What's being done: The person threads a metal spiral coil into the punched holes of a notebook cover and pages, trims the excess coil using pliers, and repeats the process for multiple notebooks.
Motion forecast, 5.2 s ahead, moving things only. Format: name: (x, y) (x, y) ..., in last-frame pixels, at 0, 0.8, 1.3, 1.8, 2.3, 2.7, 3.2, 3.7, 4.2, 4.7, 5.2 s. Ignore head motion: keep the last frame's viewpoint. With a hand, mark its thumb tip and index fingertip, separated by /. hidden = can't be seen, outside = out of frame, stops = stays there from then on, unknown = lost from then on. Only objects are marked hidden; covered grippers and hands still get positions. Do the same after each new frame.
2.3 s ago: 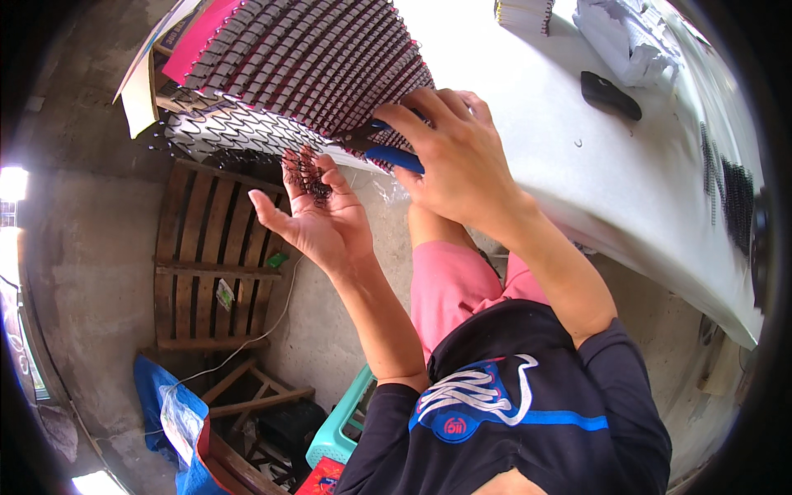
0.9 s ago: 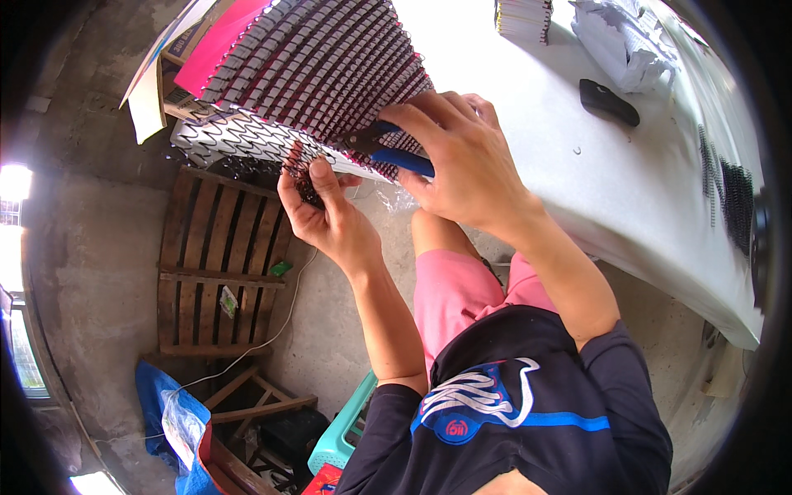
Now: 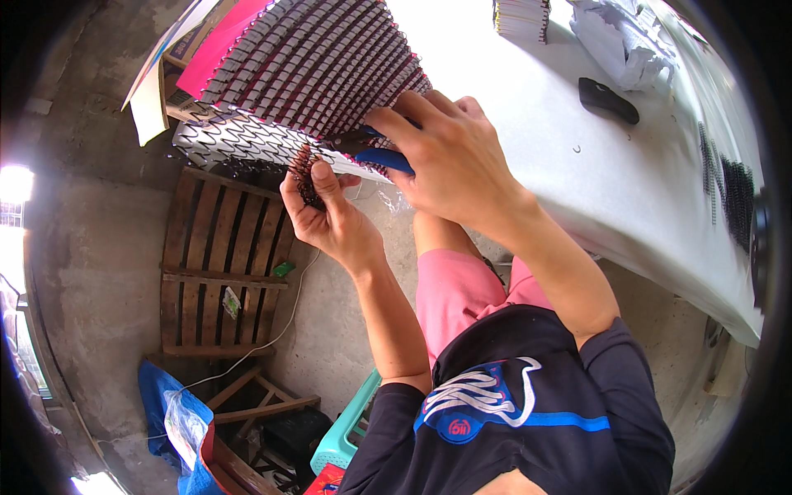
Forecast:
blue-handled pliers: (366, 147) (373, 133) (367, 141) (357, 134) (372, 130) (351, 133) (354, 115) (343, 124) (352, 134) (589, 163) (634, 198)
bunch of black coil offcuts: (307, 178) (307, 186) (286, 184) (285, 183) (284, 188) (279, 187) (278, 187) (279, 188) (291, 205) (586, 75) hidden
left hand: (315, 164)/(313, 154) (280, 189)/(284, 159) (290, 151)/(294, 146) (295, 153)/(299, 146) (296, 156)/(271, 141) (291, 158)/(279, 143) (288, 159)/(265, 145) (289, 158)/(270, 148) (284, 176)/(255, 175) (596, 60)/(576, 32) unknown
right hand: (394, 158)/(379, 124) (399, 153)/(379, 104) (393, 154)/(377, 120) (387, 151)/(370, 104) (396, 150)/(378, 103) (381, 151)/(363, 108) (387, 138)/(362, 85) (374, 143)/(353, 95) (384, 141)/(364, 105) (586, 181)/(592, 145) (629, 211)/(641, 178)

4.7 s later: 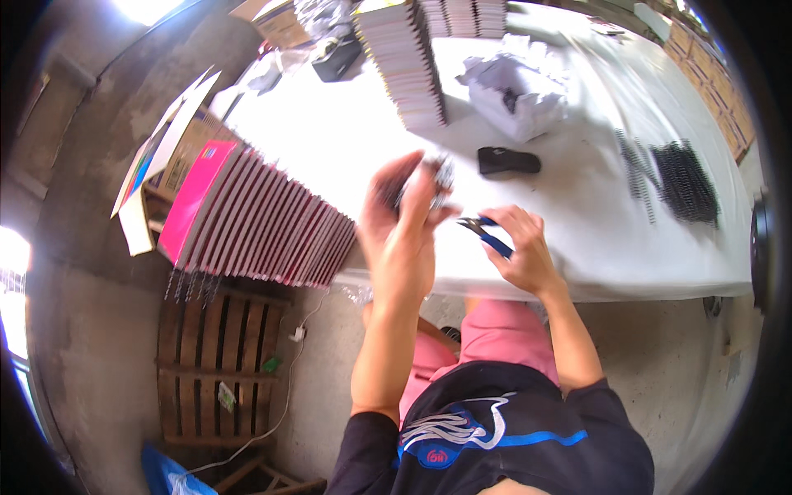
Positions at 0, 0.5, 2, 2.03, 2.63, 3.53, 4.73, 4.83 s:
blue-handled pliers: (486, 231) (548, 242) (273, 257) (275, 256) (264, 251) (259, 251) (248, 245) (247, 244)
left hand: (419, 172)/(411, 146) (517, 10)/(509, 20) (214, 277)/(216, 264) (214, 276)/(216, 263) (216, 274)/(215, 267) (216, 275)/(210, 260) (187, 267)/(199, 265) (187, 257)/(205, 258)
right hand: (489, 247)/(484, 216) (546, 255)/(549, 222) (297, 267)/(274, 237) (297, 266)/(275, 237) (295, 260)/(261, 229) (284, 259)/(257, 225) (269, 255)/(244, 223) (266, 255)/(245, 222)

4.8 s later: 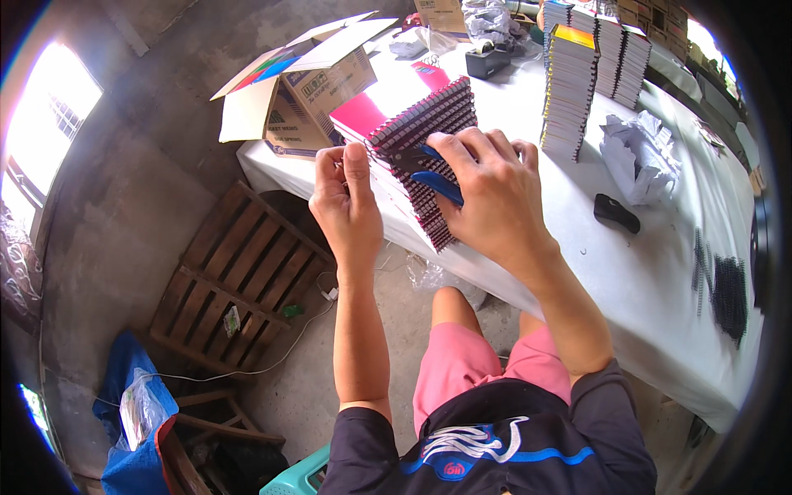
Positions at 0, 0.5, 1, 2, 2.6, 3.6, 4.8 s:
blue-handled pliers: (424, 167) (424, 169) (418, 159) (396, 124) (660, 267) (501, 302) (430, 176)
left hand: (352, 147)/(358, 162) (358, 144)/(361, 167) (356, 146)/(356, 163) (334, 155)/(337, 170) (634, 150)/(631, 160) (253, 172)/(253, 91) (356, 133)/(385, 113)
right hand: (436, 187)/(437, 146) (437, 187)/(438, 152) (440, 180)/(430, 132) (412, 148)/(412, 110) (644, 259)/(660, 245) (501, 318)/(501, 289) (431, 200)/(418, 154)

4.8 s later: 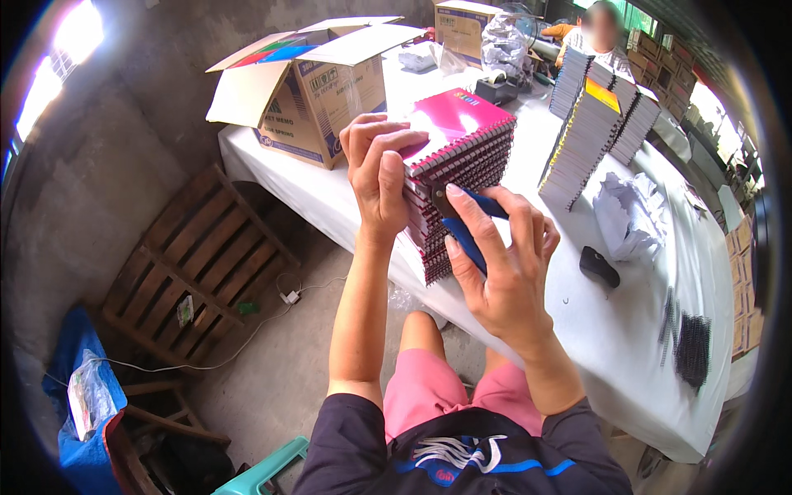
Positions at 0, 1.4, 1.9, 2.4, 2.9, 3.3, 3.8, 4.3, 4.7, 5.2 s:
white plastic stool: hidden hidden hidden (411, 397) (407, 387) (401, 384) (450, 418) (450, 418) (453, 426) (456, 429)
left hand: (390, 154)/(418, 135) (381, 131)/(403, 100) (237, 186)/(248, 89) (246, 282)/(240, 270) (344, 384)/(338, 383) (349, 394)/(340, 391) (329, 360)/(333, 349) (338, 320)/(340, 313) (295, 327)/(294, 323) (326, 346)/(323, 340)
right hand: (454, 245)/(454, 195) (541, 334)/(549, 331) (510, 310)/(516, 292) (429, 375)/(421, 365) (418, 428)/(417, 415) (425, 435)/(425, 417) (366, 370)/(368, 363) (406, 443)/(435, 449) (388, 413)/(404, 407) (410, 430)/(429, 415)

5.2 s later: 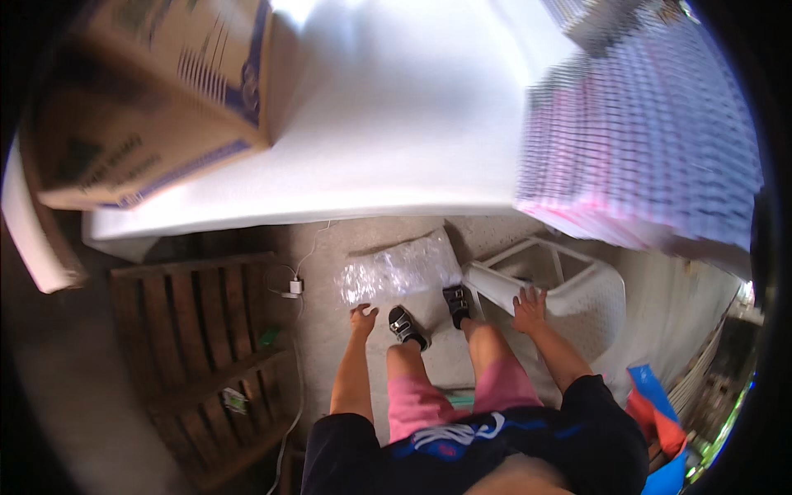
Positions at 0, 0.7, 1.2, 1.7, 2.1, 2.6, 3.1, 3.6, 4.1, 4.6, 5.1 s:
blue-handled pliers: hidden hidden (528, 290) (532, 288) (512, 279) (536, 262) (550, 312) (576, 356) (533, 375) (519, 370) (624, 340)
clear plastic bag: (398, 269) (386, 276) (368, 243) (382, 232) (379, 243) (447, 214) hidden hidden hidden hidden hidden
white plastic stool: (554, 297) (555, 312) (573, 319) (573, 319) (573, 319) (573, 319) (573, 319) (573, 319) (573, 319) (573, 319) (587, 327)
left hand: (380, 309)/(368, 305) (358, 306)/(354, 307) (361, 280)/(357, 269) (365, 293)/(351, 272) (387, 296)/(384, 272) (454, 160)/(453, 148) (396, 161)/(388, 151) (464, 283)/(475, 262) (436, 325)/(439, 312) (418, 272)/(415, 251) (400, 288)/(400, 267)
right hand: (514, 323)/(518, 297) (532, 334)/(523, 322) (527, 309)/(528, 304) (522, 289)/(534, 286) (508, 282)/(516, 276) (537, 265)/(535, 256) (551, 310)/(551, 300) (577, 345)/(586, 341) (548, 375)/(541, 370) (539, 363)/(535, 350) (636, 321)/(631, 317)

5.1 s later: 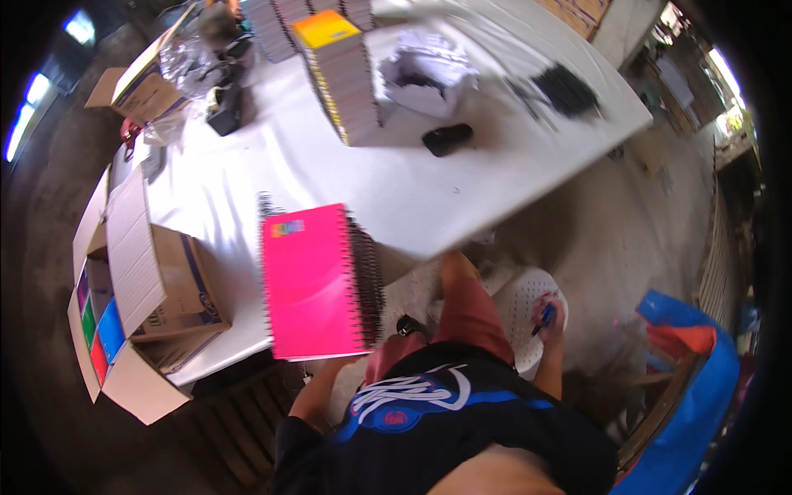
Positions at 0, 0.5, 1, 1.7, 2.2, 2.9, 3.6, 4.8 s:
blue-handled pliers: (544, 318) (546, 251) (540, 186) (525, 187) (505, 210) (516, 297) (436, 252) (396, 311)
white plastic stool: (526, 316) (480, 309) (458, 315) (445, 305) hidden hidden hidden hidden
left hand: (364, 355)/(360, 341) (472, 318)/(466, 311) (456, 298)/(451, 293) (447, 292)/(442, 291) (460, 311)/(456, 313) (425, 329)/(412, 330) (347, 360)/(297, 342) (334, 350)/(315, 304)
right hand: (551, 297)/(546, 295) (538, 173)/(533, 182) (547, 164)/(542, 172) (522, 162)/(524, 177) (511, 195)/(506, 197) (525, 303)/(505, 317) (458, 276)/(437, 247) (434, 329)/(390, 318)

